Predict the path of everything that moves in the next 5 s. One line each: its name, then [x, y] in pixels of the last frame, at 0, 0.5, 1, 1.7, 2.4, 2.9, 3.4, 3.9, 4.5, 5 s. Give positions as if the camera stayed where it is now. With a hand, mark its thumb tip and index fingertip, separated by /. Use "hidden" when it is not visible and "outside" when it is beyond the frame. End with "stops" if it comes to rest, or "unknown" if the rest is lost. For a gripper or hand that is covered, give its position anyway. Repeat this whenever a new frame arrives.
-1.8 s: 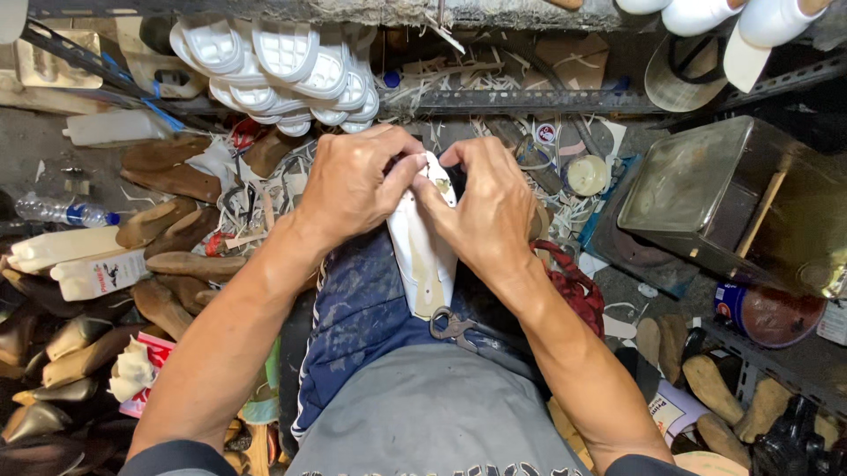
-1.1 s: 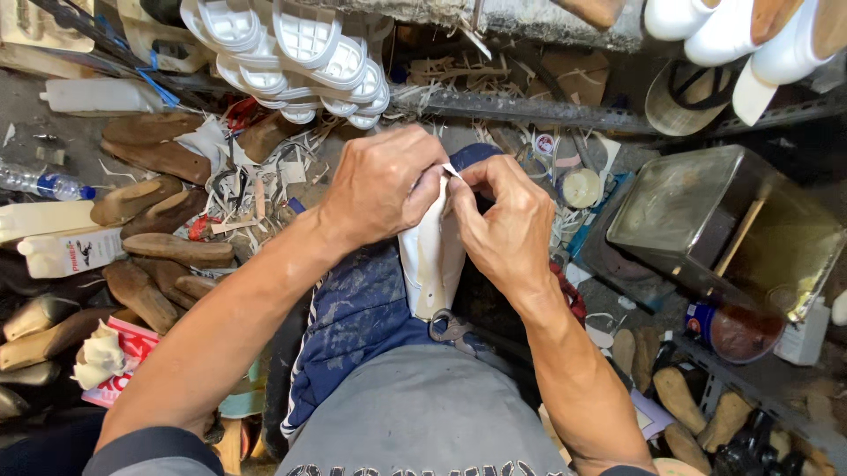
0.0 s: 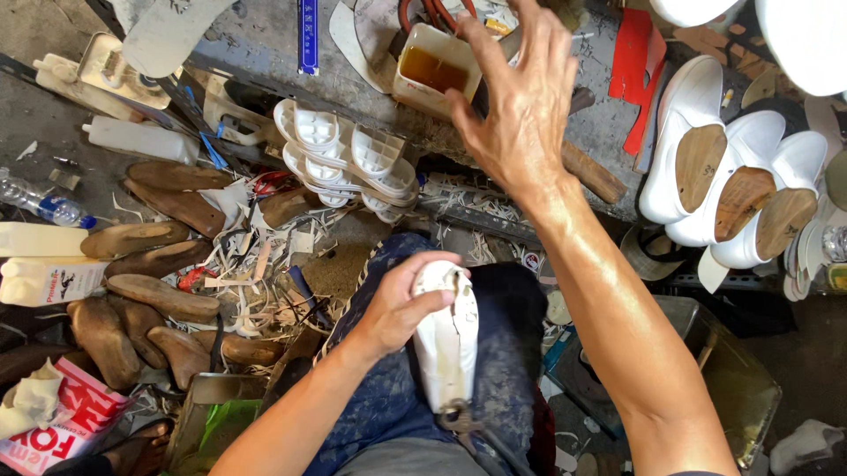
white slip-on shoe on wooden last: [446, 336] [448, 334] [436, 328] [437, 332] [427, 309] [443, 334] [441, 334] [435, 311] [443, 322] [494, 446]
left hand: [454, 304]/[459, 267] [431, 303]/[430, 276] [410, 282]/[434, 271] [412, 285]/[436, 272] [411, 286]/[434, 268] [414, 285]/[438, 272] [416, 286]/[437, 273] [418, 283]/[438, 270] [414, 287]/[435, 268] [440, 393]/[436, 343]
right hand: [458, 93]/[472, 20] [457, 144]/[470, 136] [443, 313]/[442, 286] [446, 318]/[440, 287] [421, 339]/[432, 281] [445, 323]/[441, 275] [462, 321]/[455, 282] [445, 335]/[454, 293] [433, 382]/[450, 327] [559, 353]/[531, 313]

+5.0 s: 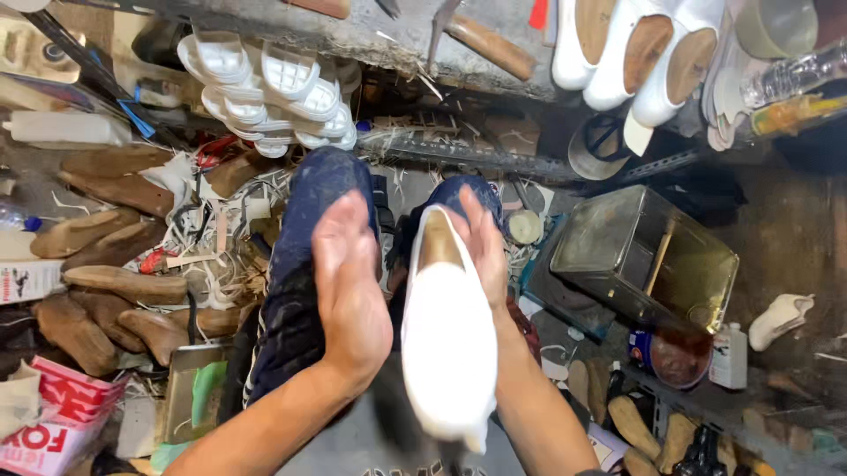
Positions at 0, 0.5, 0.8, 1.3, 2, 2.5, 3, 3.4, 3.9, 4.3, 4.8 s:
white slip-on shoe on wooden last: [447, 324] [391, 288] [382, 255] [379, 253] [373, 241] [372, 245] [343, 192] [372, 232] stops
left hand: [359, 248]/[349, 206] [360, 234]/[408, 228] [358, 226]/[400, 211] [329, 213]/[383, 202] [320, 207]/[380, 201] [324, 205]/[386, 200] [267, 189]/[361, 171] [325, 216]/[398, 210] [328, 213]/[404, 211] [328, 213]/[405, 212] [358, 239]/[406, 215]
right hand: [489, 223]/[464, 199] [459, 238]/[478, 201] [502, 347]/[499, 329] [543, 176]/[560, 154] [458, 184]/[453, 191] stops

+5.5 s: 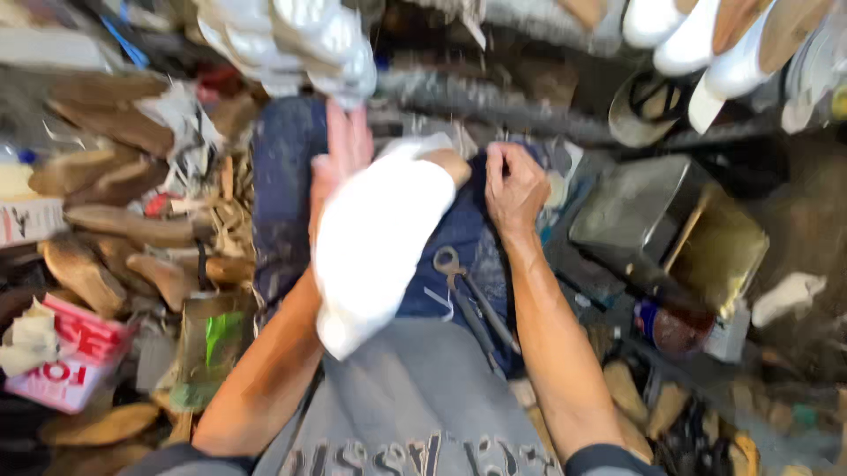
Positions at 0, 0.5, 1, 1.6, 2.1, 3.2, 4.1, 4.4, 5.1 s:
white slip-on shoe on wooden last: [384, 238] [391, 196] [392, 194] [394, 196] [398, 197] [398, 203] [408, 213] [406, 229] [420, 203]
left hand: [341, 222]/[387, 179] [359, 173]/[403, 167] [348, 171]/[406, 169] [349, 170]/[409, 169] [345, 171]/[413, 168] [352, 174]/[421, 175] [364, 179]/[438, 184] [382, 187]/[451, 214] [381, 184]/[435, 176]
right hand: [496, 150]/[493, 161] [498, 156]/[490, 166] [496, 155]/[490, 165] [496, 154]/[489, 164] [496, 154]/[489, 165] [494, 156]/[489, 165] [495, 155]/[491, 164] [484, 189]/[519, 131] [456, 263]/[468, 239]

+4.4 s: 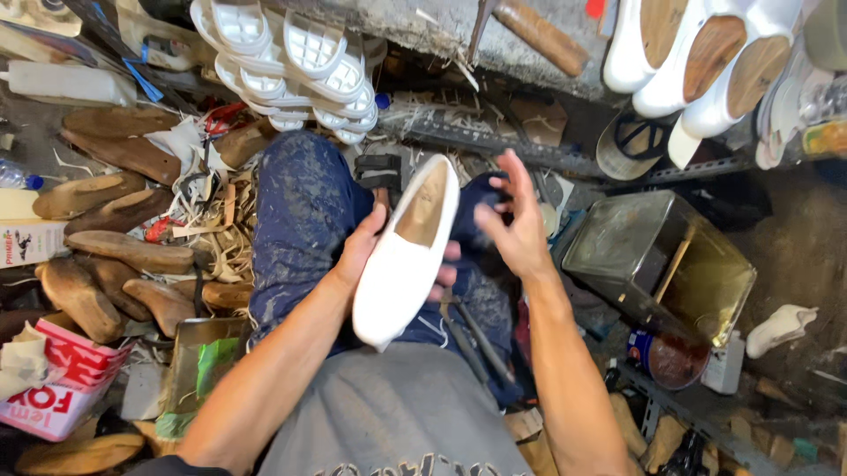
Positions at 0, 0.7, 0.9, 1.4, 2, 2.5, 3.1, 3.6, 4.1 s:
white slip-on shoe on wooden last: [406, 251] [420, 226] [402, 224] [402, 224] [415, 235] [410, 226] [404, 199] [416, 200] [433, 203]
metal pincers with dark handles: [471, 338] [471, 338] [471, 338] [471, 338] [471, 338] [469, 331] [467, 322] [453, 316] [456, 319]
left hand: [384, 211]/[449, 237] [383, 208]/[434, 201] [357, 200]/[428, 202] [351, 203]/[432, 204] [362, 207]/[443, 211] [354, 213]/[426, 203] [395, 227]/[365, 170] [400, 251]/[398, 183] [406, 249]/[422, 188]
right hand: [481, 214]/[513, 160] [455, 284]/[466, 261] [485, 262]/[494, 238] [480, 254]/[497, 226] [480, 253]/[497, 228] [487, 265]/[496, 242] [498, 350]/[490, 334] [446, 340]/[431, 339] [453, 346]/[424, 331]

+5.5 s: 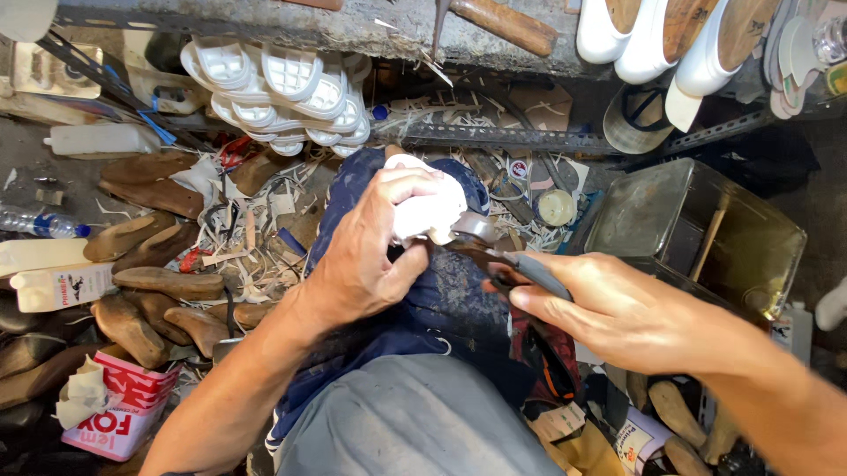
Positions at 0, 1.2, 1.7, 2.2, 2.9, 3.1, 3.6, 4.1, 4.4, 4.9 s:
white slip-on shoe on wooden last: [426, 201] [386, 138] [395, 154] [398, 170] [417, 209] [410, 206] [429, 203] [423, 198] [410, 179] [408, 177]
metal pincers with dark handles: [516, 267] [483, 280] [461, 273] [460, 279] [499, 300] [493, 305] [534, 301] [513, 287] [497, 257] [509, 278]
left hand: [420, 244]/[434, 194] [389, 172]/[372, 136] [396, 187]/[380, 159] [387, 203]/[385, 180] [413, 269]/[399, 203] [403, 265]/[387, 188] [443, 256]/[429, 203] [428, 240]/[406, 168] [413, 224]/[389, 137] [413, 228]/[384, 146]
right hand: [514, 300]/[505, 307] [533, 293]/[478, 280] [462, 306]/[445, 280] [457, 292]/[402, 284] [531, 368]/[495, 285] [498, 343]/[500, 361] [559, 346]/[535, 282] [531, 333]/[525, 274] [523, 305]/[511, 245] [523, 319]/[499, 294]

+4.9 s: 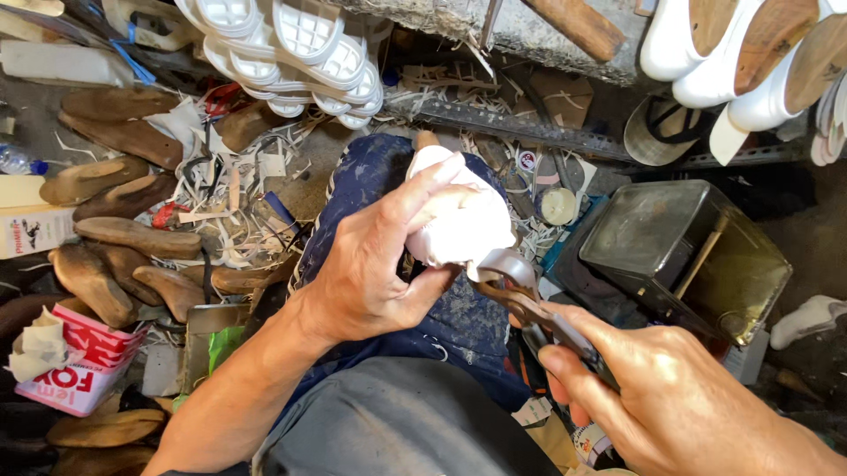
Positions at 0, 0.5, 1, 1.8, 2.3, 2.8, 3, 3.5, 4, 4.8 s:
white slip-on shoe on wooden last: [457, 206] [445, 227] [457, 269] [445, 214] [474, 262] [458, 248] [444, 232] [435, 217] [421, 223] [429, 236]
metal pincers with dark handles: [543, 321] [497, 341] [506, 398] [534, 400] [587, 422] [535, 389] [505, 365] [473, 347] [459, 349] [495, 385]
left hand: [449, 259]/[439, 173] [449, 290]/[415, 221] [470, 370]/[406, 279] [429, 264]/[431, 208] [473, 332]/[460, 271] [443, 296]/[432, 234] [431, 278]/[422, 215] [422, 288]/[435, 238] [424, 298]/[418, 243] [416, 308]/[389, 223]
right hand: [554, 369]/[526, 333] [500, 367]/[497, 326] [512, 402]/[504, 376] [503, 403]/[432, 363] [535, 449]/[482, 403] [519, 425]/[506, 429] [498, 399]/[486, 410] [479, 379]/[478, 396] [460, 359]/[445, 324] [606, 114]/[612, 90]

